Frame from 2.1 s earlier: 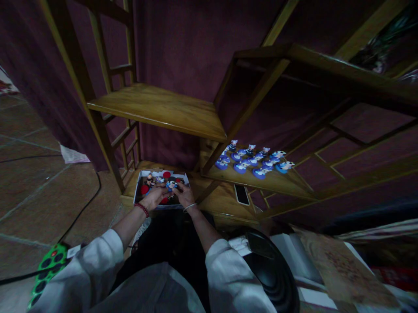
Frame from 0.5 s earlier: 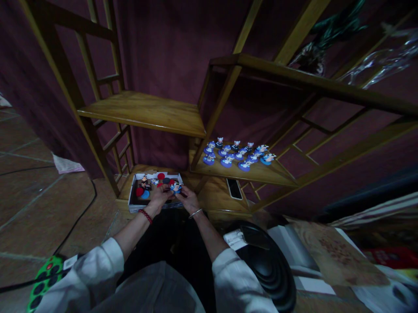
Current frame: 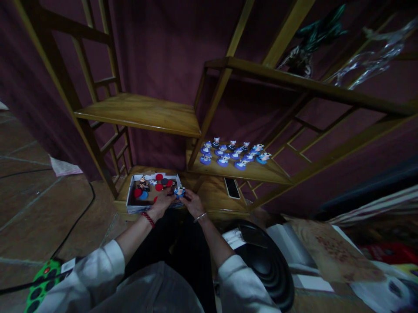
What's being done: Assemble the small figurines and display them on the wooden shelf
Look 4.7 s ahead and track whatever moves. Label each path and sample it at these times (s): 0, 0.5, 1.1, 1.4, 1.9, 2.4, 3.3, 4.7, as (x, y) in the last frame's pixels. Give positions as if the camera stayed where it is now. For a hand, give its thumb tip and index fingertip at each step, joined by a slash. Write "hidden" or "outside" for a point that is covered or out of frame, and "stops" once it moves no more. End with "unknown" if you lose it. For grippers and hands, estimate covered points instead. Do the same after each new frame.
white figurine on a light blue base: (180, 192) (189, 196) (209, 201) (222, 201) (244, 198) (260, 192) (277, 177) (276, 167)
left hand: (180, 195)/(179, 190) (187, 202)/(188, 195) (205, 207)/(205, 200) (214, 205)/(220, 201) (234, 204)/(240, 198) (249, 200)/(253, 193) (268, 188)/(274, 180) (277, 181)/(276, 175)
right hand: (179, 198)/(180, 190) (188, 203)/(189, 195) (208, 208)/(209, 198) (222, 208)/(222, 200) (244, 205)/(245, 197) (260, 200)/(260, 191) (275, 183)/(276, 176) (275, 173)/(274, 168)

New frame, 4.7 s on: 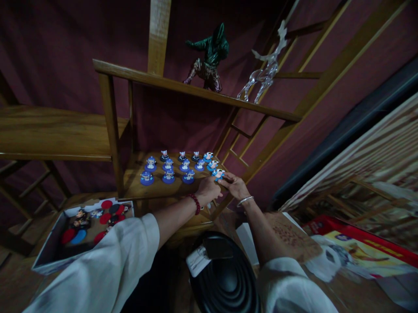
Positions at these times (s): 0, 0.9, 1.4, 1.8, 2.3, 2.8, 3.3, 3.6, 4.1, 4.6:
left hand: (220, 190)/(220, 182) (220, 190)/(222, 185) (221, 192)/(221, 185) (221, 194)/(220, 185) (221, 193)/(221, 186) (214, 199)/(217, 193) (202, 204)/(207, 207) (178, 216)/(182, 219) (136, 229)/(143, 228) unknown
right hand: (218, 181)/(219, 175) (218, 182)/(218, 177) (218, 181)/(219, 175) (218, 183)/(220, 174) (219, 184)/(223, 174) (224, 186)/(226, 181) (208, 199)/(207, 196) (183, 214)/(182, 212) (142, 230)/(139, 226) (107, 229)/(100, 228)

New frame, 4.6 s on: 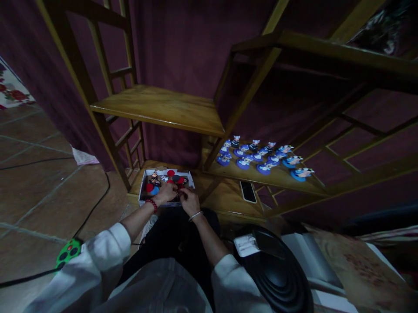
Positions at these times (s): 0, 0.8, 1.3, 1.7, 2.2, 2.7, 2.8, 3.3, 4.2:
round blue base: (155, 190) hidden hidden hidden hidden (160, 187) (161, 188) (162, 185) hidden
right hand: (182, 194)/(177, 192) (170, 195)/(167, 194) (170, 194)/(167, 193) (170, 194)/(166, 193) (170, 194)/(166, 194) (171, 193)/(167, 193) stops

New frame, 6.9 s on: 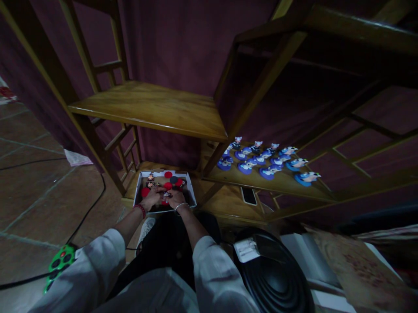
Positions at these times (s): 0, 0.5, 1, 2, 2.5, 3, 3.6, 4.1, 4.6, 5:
small white and purple figurine: (167, 196) (171, 190) (170, 190) (171, 189) (171, 189) (171, 191) (174, 191) (176, 189) stops
round blue base: hidden hidden hidden (164, 198) (165, 199) (166, 198) (167, 198) (170, 191) stops
right hand: (165, 197)/(165, 193) (169, 191)/(171, 189) (168, 191)/(171, 189) (170, 189)/(173, 186) (169, 191)/(171, 187) (169, 194)/(171, 189) (173, 194)/(175, 191) (175, 190)/(177, 187) (174, 191)/(174, 185) (174, 189)/(175, 183)

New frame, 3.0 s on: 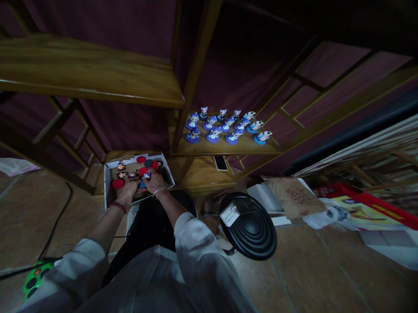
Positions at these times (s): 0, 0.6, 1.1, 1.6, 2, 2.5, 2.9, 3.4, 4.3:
small white and purple figurine: (147, 176) (150, 175) (152, 172) stops
round blue base: (143, 183) (144, 183) (145, 175) stops
right hand: (145, 178)/(146, 174) (149, 177)/(151, 174) (150, 173)/(152, 170) stops

